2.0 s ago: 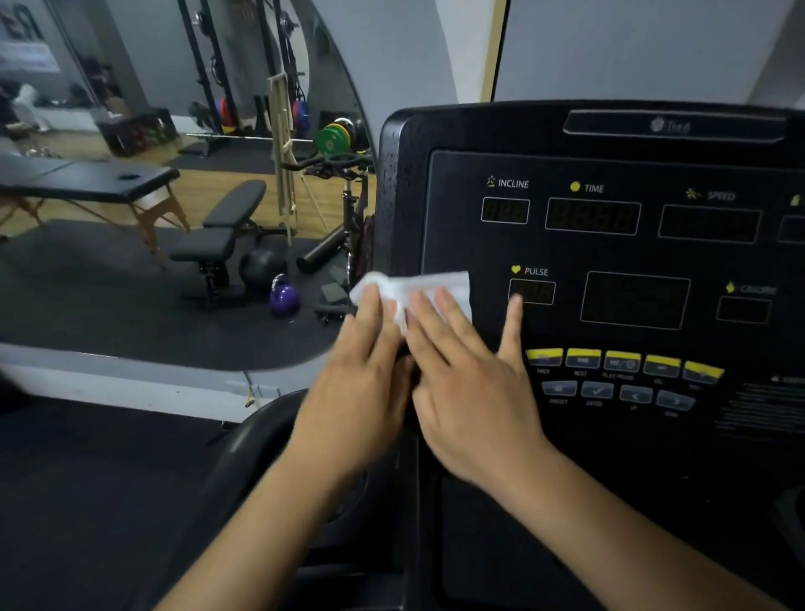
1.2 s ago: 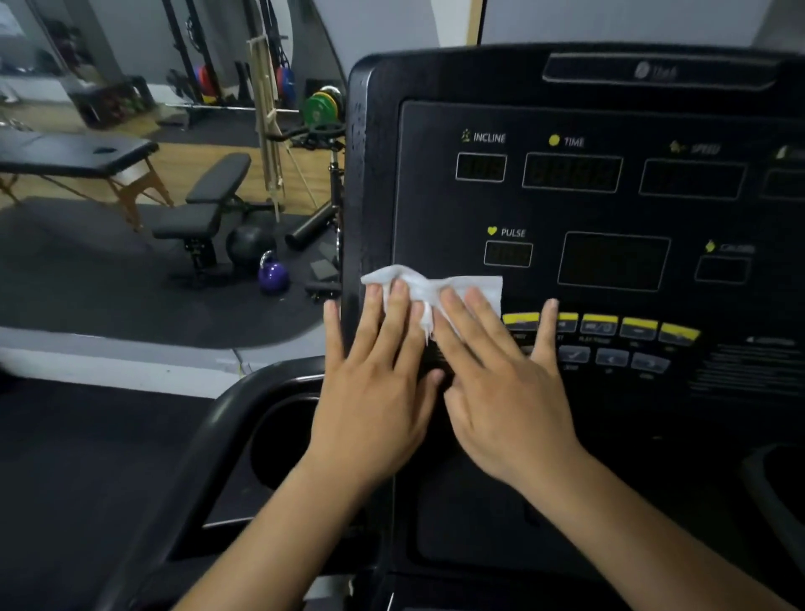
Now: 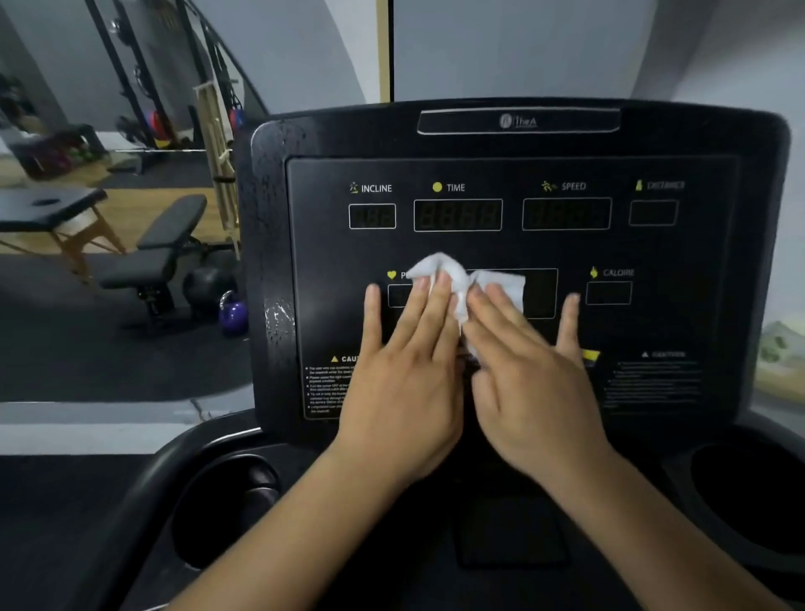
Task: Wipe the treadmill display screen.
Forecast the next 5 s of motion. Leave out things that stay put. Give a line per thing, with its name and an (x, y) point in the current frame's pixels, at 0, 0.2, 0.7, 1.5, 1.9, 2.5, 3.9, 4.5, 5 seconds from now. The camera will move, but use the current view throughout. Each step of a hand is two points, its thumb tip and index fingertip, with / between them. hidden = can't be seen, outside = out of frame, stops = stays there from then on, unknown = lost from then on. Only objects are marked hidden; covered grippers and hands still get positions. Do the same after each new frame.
white cleaning wipe: (464, 283) (498, 315) (570, 298) (640, 285) (672, 284) (719, 307) (672, 361) (632, 312) (593, 343)
left hand: (460, 358)/(451, 290) (487, 388)/(480, 321) (557, 375)/(550, 306) (632, 364)/(629, 287) (663, 369)/(658, 294) (711, 390)/(720, 310) (652, 455)/(637, 380) (619, 400)/(594, 336) (588, 431)/(563, 368)
right hand: (489, 367)/(463, 307) (515, 405)/(492, 332) (577, 385)/(562, 317) (634, 364)/(627, 297) (663, 363)/(661, 295) (689, 367)/(702, 307) (649, 432)/(657, 358) (622, 386)/(630, 311) (578, 428)/(588, 344)

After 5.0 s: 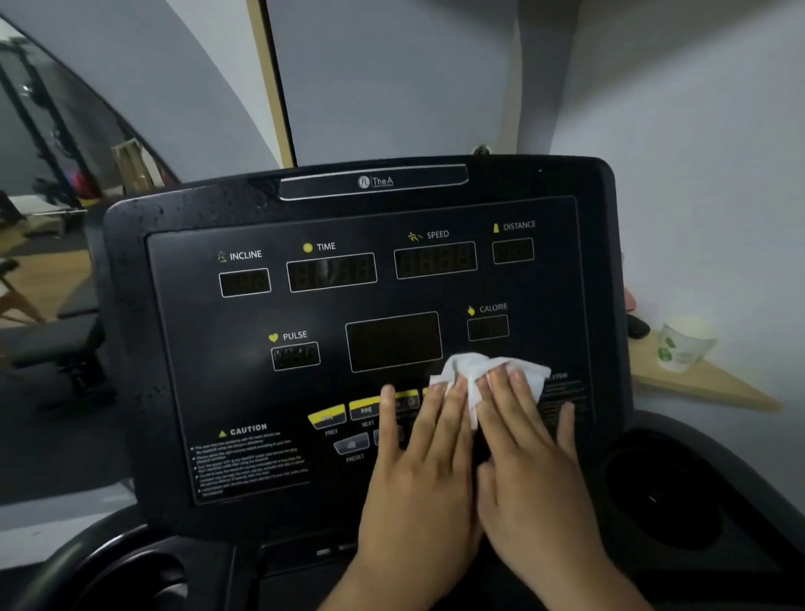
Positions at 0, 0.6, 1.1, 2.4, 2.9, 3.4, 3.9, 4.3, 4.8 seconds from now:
white cleaning wipe: (484, 375) (447, 344) (402, 391) (272, 354) (236, 399) (197, 432) (161, 420) (171, 423) (229, 436)
left hand: (485, 466)/(462, 403) (447, 437)/(424, 374) (408, 493)/(388, 415) (287, 455)/(263, 382) (256, 507)/(225, 432) (222, 536)/(195, 450) (192, 522)/(143, 434) (208, 525)/(161, 437) (253, 528)/(218, 448)
right hand: (482, 462)/(480, 377) (450, 428)/(443, 349) (415, 482)/(404, 402) (289, 435)/(278, 359) (255, 493)/(248, 411) (220, 529)/(207, 448) (201, 513)/(176, 429) (206, 517)/(187, 430) (246, 532)/(240, 454)

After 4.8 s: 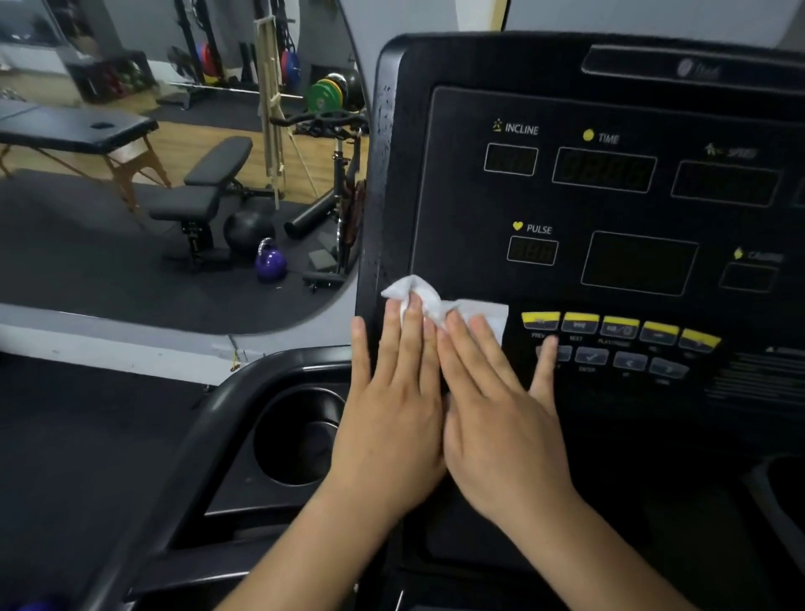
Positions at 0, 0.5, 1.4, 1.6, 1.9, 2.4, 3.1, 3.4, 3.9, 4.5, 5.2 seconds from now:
white cleaning wipe: (444, 311) (484, 334) (597, 315) (624, 334) (673, 303) (731, 350) outside outside outside (792, 385) (729, 381)
left hand: (452, 397)/(433, 318) (489, 405)/(468, 339) (604, 403)/(585, 327) (625, 428)/(619, 348) (665, 396)/(658, 315) (724, 439)/(725, 356) outside outside outside (798, 480)/(763, 400) (722, 478)/(693, 403)
right hand: (453, 397)/(446, 331) (493, 408)/(486, 348) (602, 391)/(594, 328) (628, 412)/(623, 347) (674, 382)/(667, 319) (727, 427)/(723, 360) outside outside outside outside/(796, 398) (776, 472)/(733, 394)

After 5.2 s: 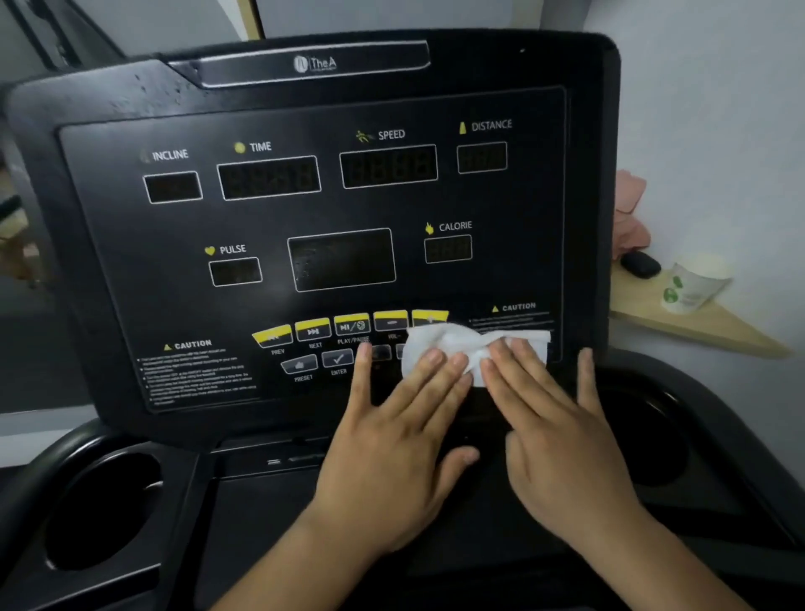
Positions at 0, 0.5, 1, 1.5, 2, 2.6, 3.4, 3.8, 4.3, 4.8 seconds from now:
white cleaning wipe: (477, 348) (383, 313) (261, 373) (170, 365) (135, 348) (171, 402) (227, 366) (284, 362) (382, 389) (463, 339)
left hand: (469, 446)/(453, 376) (379, 402)/(367, 341) (255, 457)/(258, 393) (157, 444)/(177, 389) (129, 425)/(146, 368) (173, 487)/(185, 429) (225, 458)/(218, 383) (286, 453)/(282, 389) (388, 475)/(381, 412) (465, 430)/(452, 363)
right hand: (520, 426)/(489, 358) (396, 393)/(402, 328) (271, 452)/(284, 385) (183, 452)/(197, 385) (157, 436)/(166, 367) (190, 489)/(195, 422) (248, 431)/(255, 375) (311, 428)/(310, 374) (391, 453)/(398, 403) (471, 399)/(476, 350)

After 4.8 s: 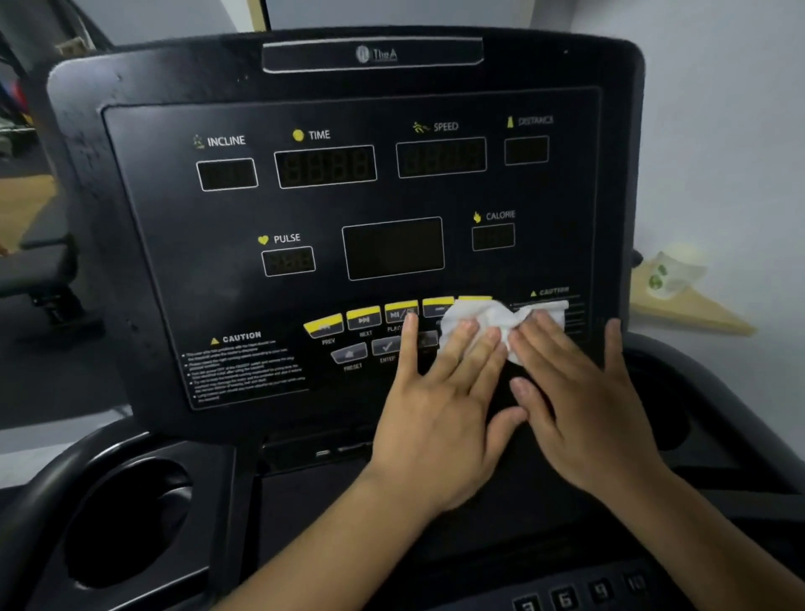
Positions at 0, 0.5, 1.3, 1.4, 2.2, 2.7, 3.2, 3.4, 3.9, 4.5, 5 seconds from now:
white cleaning wipe: (503, 322) (559, 347) (555, 342) (539, 318) (361, 367) (261, 374) (160, 372) (185, 399) (274, 355) (390, 354) (476, 335)
left hand: (518, 407)/(492, 346) (589, 424)/(550, 367) (571, 420)/(544, 367) (547, 400)/(520, 346) (357, 455)/(347, 394) (258, 458)/(254, 396) (179, 455)/(169, 391) (187, 478)/(193, 415) (275, 442)/(272, 382) (394, 441)/(373, 381) (490, 430)/(460, 369)
right hand: (516, 378)/(511, 334) (574, 401)/(564, 360) (566, 395)/(556, 361) (551, 372)/(546, 333) (372, 439)/(379, 380) (276, 449)/(284, 383) (190, 456)/(187, 381) (212, 482)/(213, 414) (297, 413)/(298, 351) (415, 407)/(412, 359) (488, 396)/(485, 348)

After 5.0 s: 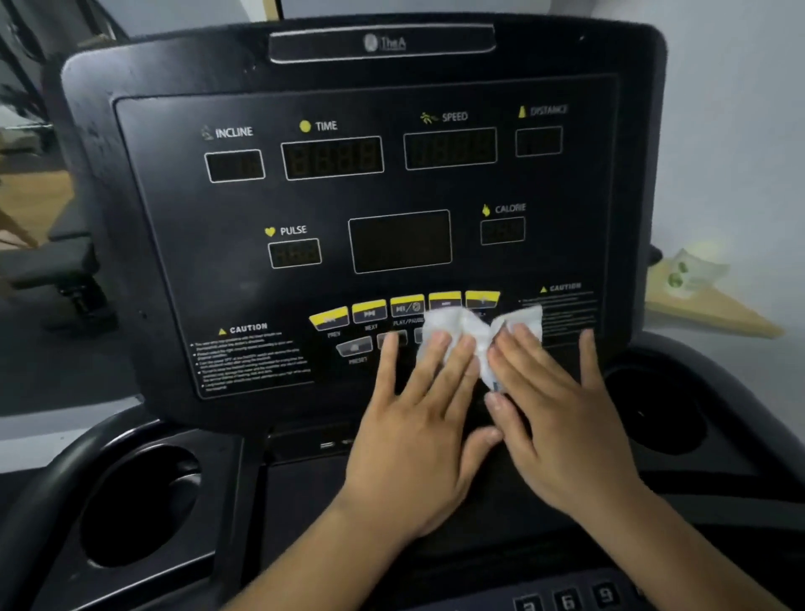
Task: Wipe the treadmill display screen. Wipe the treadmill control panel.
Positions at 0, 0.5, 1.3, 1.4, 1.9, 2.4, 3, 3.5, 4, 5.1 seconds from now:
white cleaning wipe: (483, 331) (557, 337) (562, 373) (533, 379) (362, 409) (255, 430) (253, 521) (253, 523) (304, 543) (291, 540)
left hand: (495, 428)/(466, 365) (573, 422)/(543, 366) (557, 439)/(540, 378) (525, 437)/(513, 385) (323, 435)/(329, 427) (205, 451)/(219, 444) (216, 481)/(214, 466) (244, 509)/(248, 495) outside/(309, 579) outside/(307, 554)
right hand: (494, 393)/(492, 345) (572, 386)/(560, 349) (569, 416)/(560, 381) (543, 420)/(535, 383) (361, 463)/(349, 419) (287, 448)/(261, 430) (271, 517)/(280, 490) (257, 523)/(268, 487) (329, 551)/(322, 514) outside/(304, 567)

